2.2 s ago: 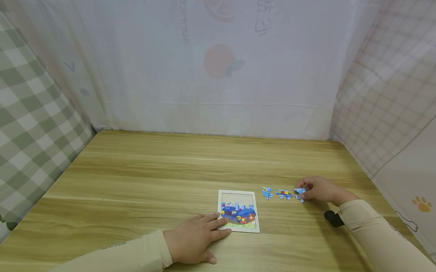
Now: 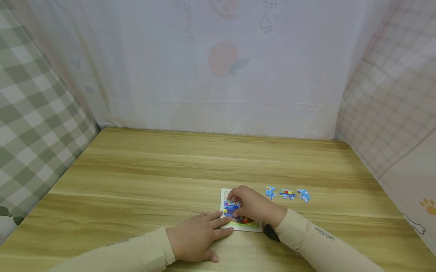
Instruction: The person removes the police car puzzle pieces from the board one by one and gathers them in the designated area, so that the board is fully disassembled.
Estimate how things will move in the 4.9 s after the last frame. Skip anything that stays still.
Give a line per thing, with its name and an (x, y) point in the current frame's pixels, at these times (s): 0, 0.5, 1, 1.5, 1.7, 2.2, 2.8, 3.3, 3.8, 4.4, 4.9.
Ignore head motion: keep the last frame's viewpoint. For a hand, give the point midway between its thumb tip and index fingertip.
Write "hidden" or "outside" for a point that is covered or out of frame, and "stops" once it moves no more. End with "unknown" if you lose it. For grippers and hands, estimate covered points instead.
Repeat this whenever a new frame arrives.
blue puzzle piece with headlight: (230, 208) (231, 207) (230, 206) (230, 204) (231, 201) (241, 195) (258, 193) (271, 197) (274, 207) stops
right hand: (236, 210) (236, 212) (236, 208) (236, 207) (236, 203) (246, 196) (263, 193) (277, 199) (279, 207) (279, 211) (280, 212)

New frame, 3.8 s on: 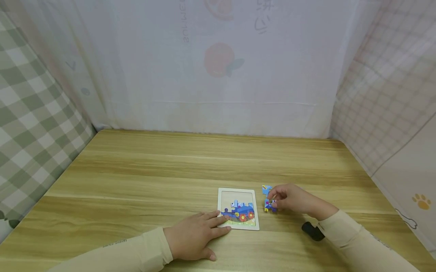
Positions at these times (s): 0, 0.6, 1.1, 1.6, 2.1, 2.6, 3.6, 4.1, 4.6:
right hand: (275, 205) (276, 209) (276, 210) (276, 210) (265, 205) (250, 207) (239, 212) stops

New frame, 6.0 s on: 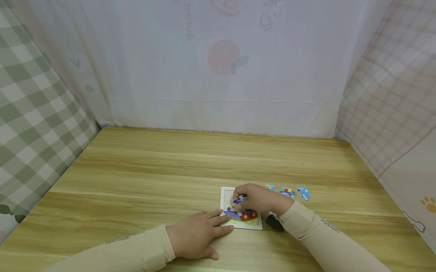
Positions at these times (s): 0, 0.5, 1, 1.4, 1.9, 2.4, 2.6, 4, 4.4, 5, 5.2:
blue puzzle piece with car eye: (240, 200) (243, 196) (250, 195) (259, 192) (270, 192) (281, 190) (285, 192) (296, 210) stops
right hand: (240, 208) (243, 201) (252, 199) (261, 196) (272, 196) (283, 195) (287, 195) (297, 210) stops

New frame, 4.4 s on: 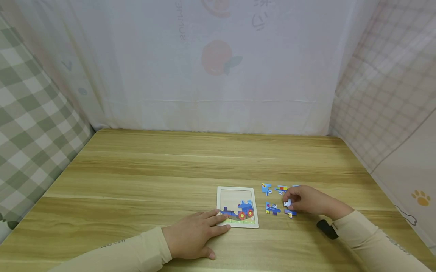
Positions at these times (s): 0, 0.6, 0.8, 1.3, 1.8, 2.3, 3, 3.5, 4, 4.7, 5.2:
blue puzzle piece with car rear: (246, 206) (246, 206) (246, 206) (246, 206) (246, 206) (244, 205) (245, 205) (244, 205) (245, 204) (249, 204) (256, 202)
right hand: (291, 208) (291, 209) (290, 208) (271, 204) (253, 204) (248, 208) (248, 208) (247, 208) (247, 208) (253, 202) (260, 200)

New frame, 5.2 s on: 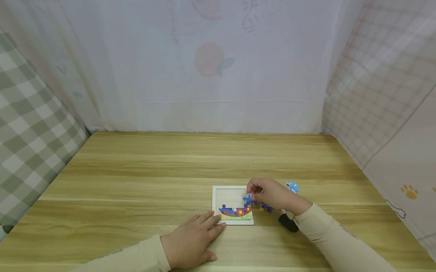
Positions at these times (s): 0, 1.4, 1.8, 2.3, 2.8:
blue puzzle piece with car rear: (249, 199) (299, 206) (299, 206) (300, 207) hidden
right hand: (254, 198) (303, 205) stops

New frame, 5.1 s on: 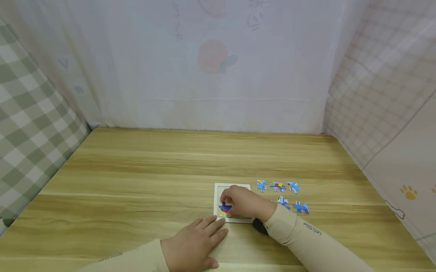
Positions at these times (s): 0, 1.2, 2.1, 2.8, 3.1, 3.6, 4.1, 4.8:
blue and yellow-green corner puzzle piece: (224, 210) (223, 209) (223, 206) (231, 202) (237, 201) (254, 205) (265, 217) (269, 223)
right hand: (230, 213) (228, 212) (226, 208) (234, 202) (242, 201) (258, 206) (268, 216) (272, 223)

